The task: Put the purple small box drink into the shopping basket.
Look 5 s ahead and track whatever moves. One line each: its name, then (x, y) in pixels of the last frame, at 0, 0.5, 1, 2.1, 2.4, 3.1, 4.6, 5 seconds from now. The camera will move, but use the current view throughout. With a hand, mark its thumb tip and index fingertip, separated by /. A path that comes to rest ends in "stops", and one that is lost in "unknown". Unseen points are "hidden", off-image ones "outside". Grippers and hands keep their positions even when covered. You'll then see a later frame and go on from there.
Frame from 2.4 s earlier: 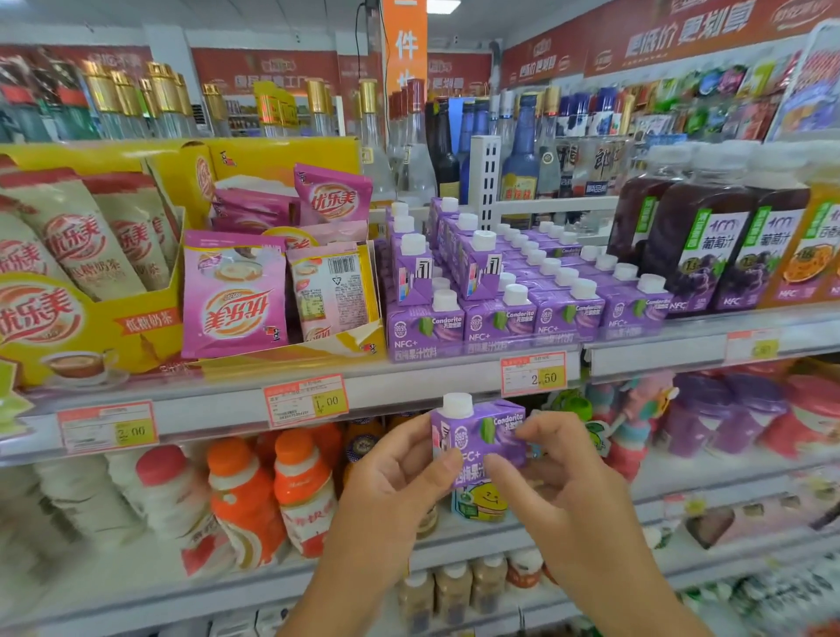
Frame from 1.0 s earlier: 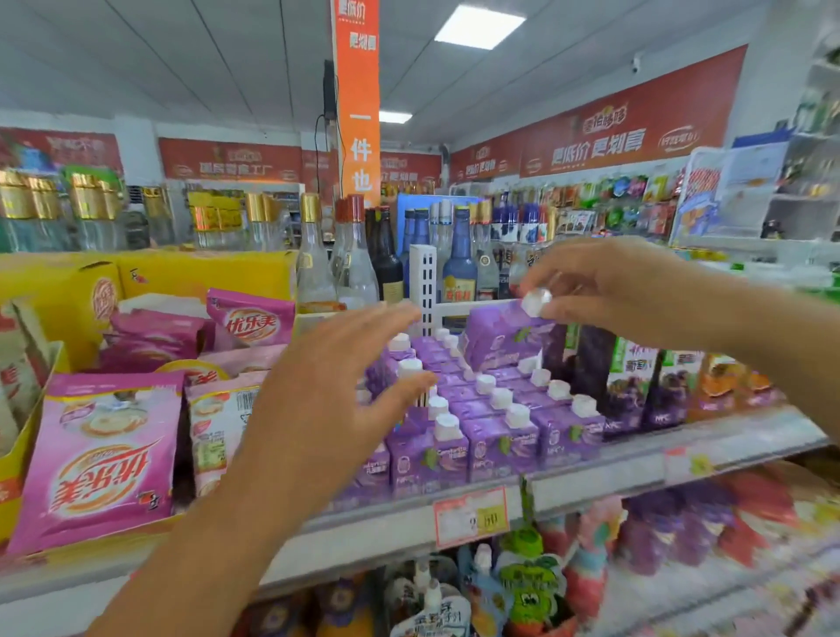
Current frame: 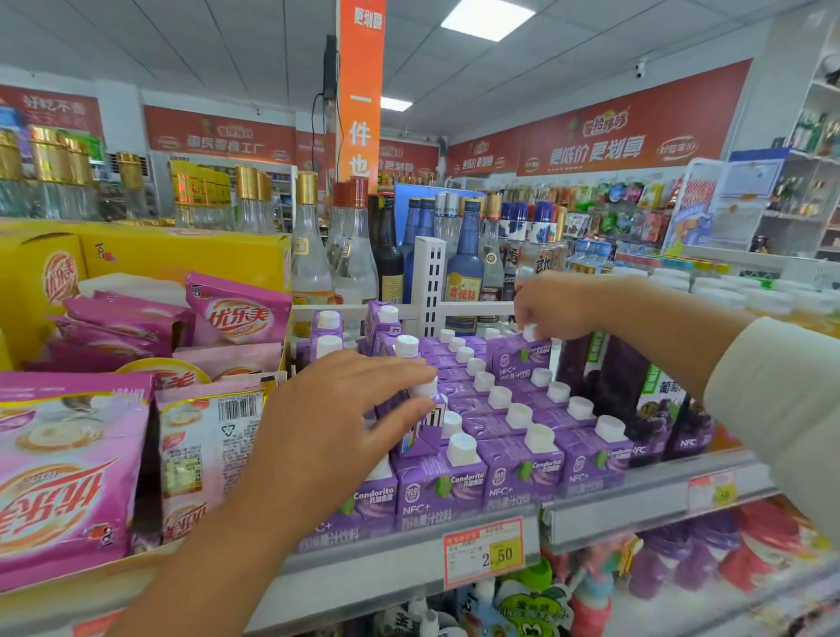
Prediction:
small purple juice carton with white cap: (518, 353) (511, 368) stops
small purple juice carton with white cap: hidden hidden (501, 359) outside outside outside outside (548, 327)
left hand: (429, 396)/(435, 369) (428, 395)/(434, 370) (428, 394)/(434, 368) (478, 615)/(453, 514) outside/(397, 601) outside outside/(421, 591) (439, 394)/(428, 314)
right hand: (533, 317)/(515, 316) (530, 345)/(513, 348) (517, 353)/(502, 350) (555, 582)/(508, 478) outside outside outside/(460, 588) (553, 307)/(536, 295)

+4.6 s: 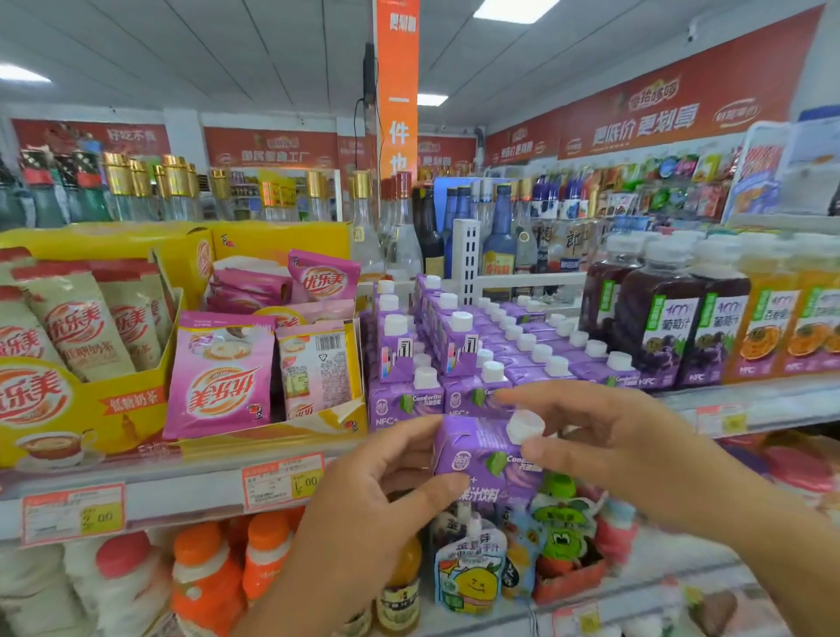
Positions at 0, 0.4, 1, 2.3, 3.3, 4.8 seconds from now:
small purple juice carton with white cap: (487, 460) (551, 269) (532, 307) (529, 318) stops
small purple juice carton with white cap: hidden hidden hidden (516, 261) (453, 526) (436, 551)
left hand: (477, 484)/(463, 422) (472, 306)/(464, 260) (456, 342)/(463, 310) (462, 339)/(467, 307) (417, 536)/(425, 490) (428, 565)/(426, 519)
right hand: (527, 457)/(486, 408) (564, 257)/(551, 248) (538, 291)/(528, 285) (534, 239)/(529, 247) (474, 520)/(476, 521) (427, 612)/(456, 538)

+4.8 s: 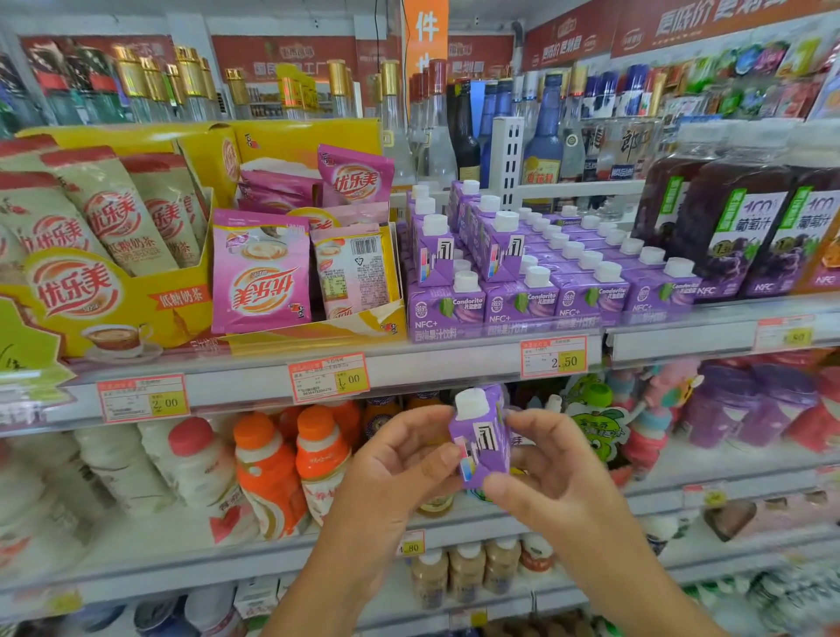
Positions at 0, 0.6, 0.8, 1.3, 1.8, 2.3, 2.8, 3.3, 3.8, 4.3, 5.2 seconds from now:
small purple juice carton with white cap: (480, 437) (493, 437) (506, 432) (580, 275) (583, 186) (569, 202) (566, 217) (562, 224) stops
small purple juice carton with white cap: hidden hidden hidden hidden hidden hidden hidden hidden (554, 175) (577, 227) (433, 451)
left hand: (469, 453)/(466, 416) (483, 468)/(477, 416) (498, 465)/(493, 410) (580, 302)/(569, 240) (505, 228)/(512, 199) (500, 232)/(508, 210) (500, 231)/(506, 210) (498, 230)/(504, 213) (502, 230)/(507, 203) (562, 217)/(535, 164) (444, 429)/(436, 404)
right hand: (470, 491)/(495, 434) (536, 469)/(515, 403) (542, 440)/(529, 394) (617, 265)/(584, 254) (600, 155)/(588, 158) (593, 164)/(573, 169) (590, 202)/(573, 203) (568, 212)/(552, 214) (573, 142)/(559, 155) (601, 180)/(575, 175) (442, 466)/(435, 418)

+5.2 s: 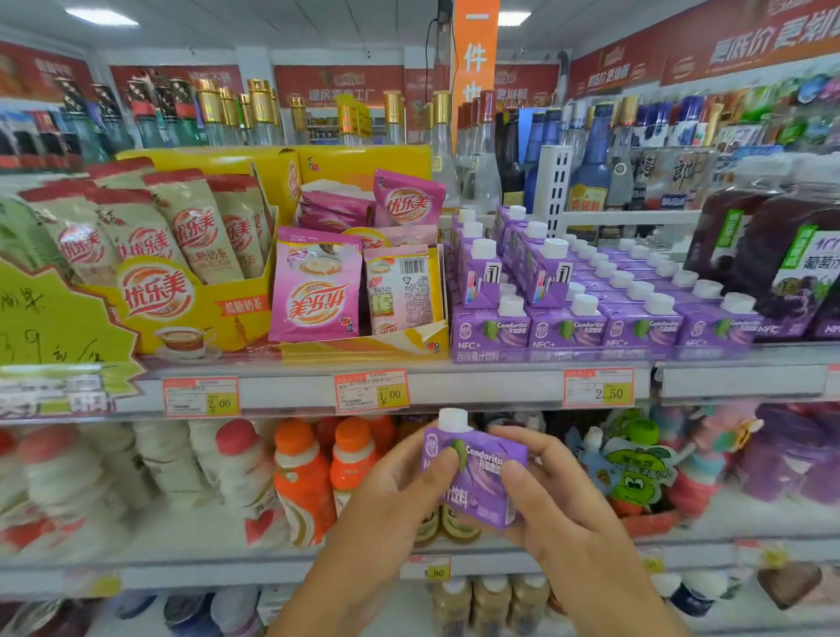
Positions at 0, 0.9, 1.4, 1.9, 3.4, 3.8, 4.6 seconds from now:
small purple juice carton with white cap: (474, 473) (497, 484) (501, 491) (524, 492) (601, 238) (601, 245) hidden
left hand: (486, 451)/(476, 426) (492, 497)/(478, 441) (485, 518)/(479, 455) (508, 514)/(506, 455) (547, 258)/(558, 225) (542, 258)/(552, 233) (546, 271)/(563, 233)
right hand: (487, 489)/(476, 440) (472, 521)/(494, 455) (518, 518)/(510, 456) (567, 498)/(545, 447) (622, 226)/(608, 229) (629, 228)/(601, 236) (631, 283)/(620, 280)

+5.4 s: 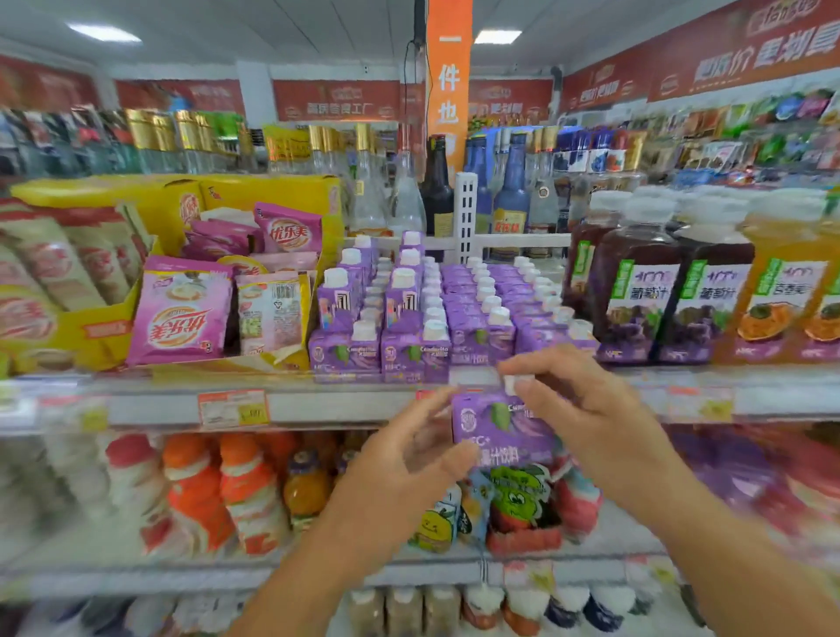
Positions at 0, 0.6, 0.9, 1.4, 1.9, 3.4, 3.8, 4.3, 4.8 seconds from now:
small purple juice carton with white cap: (503, 424) (491, 514) (488, 537) (474, 534) (483, 558) (491, 346) (488, 355) stops
small purple juice carton with white cap: (476, 326) (476, 326) (476, 326) (476, 326) (476, 326) (476, 326) (476, 326) (478, 327) (500, 265)
left hand: (482, 450)/(467, 387) (447, 529)/(477, 499) (490, 528)/(472, 494) (470, 562)/(447, 503) (477, 546)/(459, 500) (425, 392)/(422, 350) (413, 394)/(409, 345) (414, 393)/(410, 343) (428, 389)/(419, 336)
right hand: (513, 376)/(496, 374) (474, 591)/(507, 504) (499, 570)/(480, 513) (513, 541)/(504, 492) (489, 588)/(477, 502) (518, 340)/(499, 323) (499, 334)/(485, 322) (502, 316)/(484, 309) (535, 261)/(519, 244)

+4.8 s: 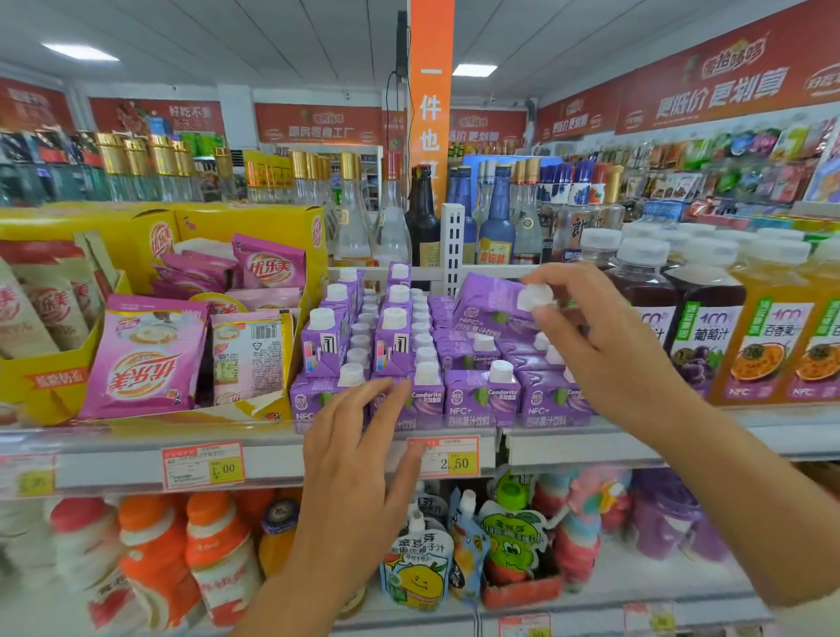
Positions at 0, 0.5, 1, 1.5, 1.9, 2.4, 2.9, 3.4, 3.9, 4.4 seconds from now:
small purple juice carton with white cap: (500, 309) (459, 522) (470, 559) (442, 577) (459, 570) (477, 588) (471, 543) (490, 414) (473, 347) (474, 366)
left hand: (423, 440)/(412, 379) (463, 521)/(442, 486) (440, 554)/(459, 531) (451, 596)/(430, 522) (440, 607)/(438, 542) (473, 587)/(455, 523) (466, 588)/(455, 513) (467, 446)/(466, 387) (397, 415)/(401, 378) (399, 416)/(404, 380)
right hand: (535, 303)/(518, 286) (485, 535)/(483, 461) outside/(488, 568) (456, 604)/(451, 555) (488, 596)/(490, 520) outside/(457, 551) (509, 590)/(494, 517) (525, 409)/(506, 383) (487, 333)/(477, 323) (485, 333)/(476, 331)

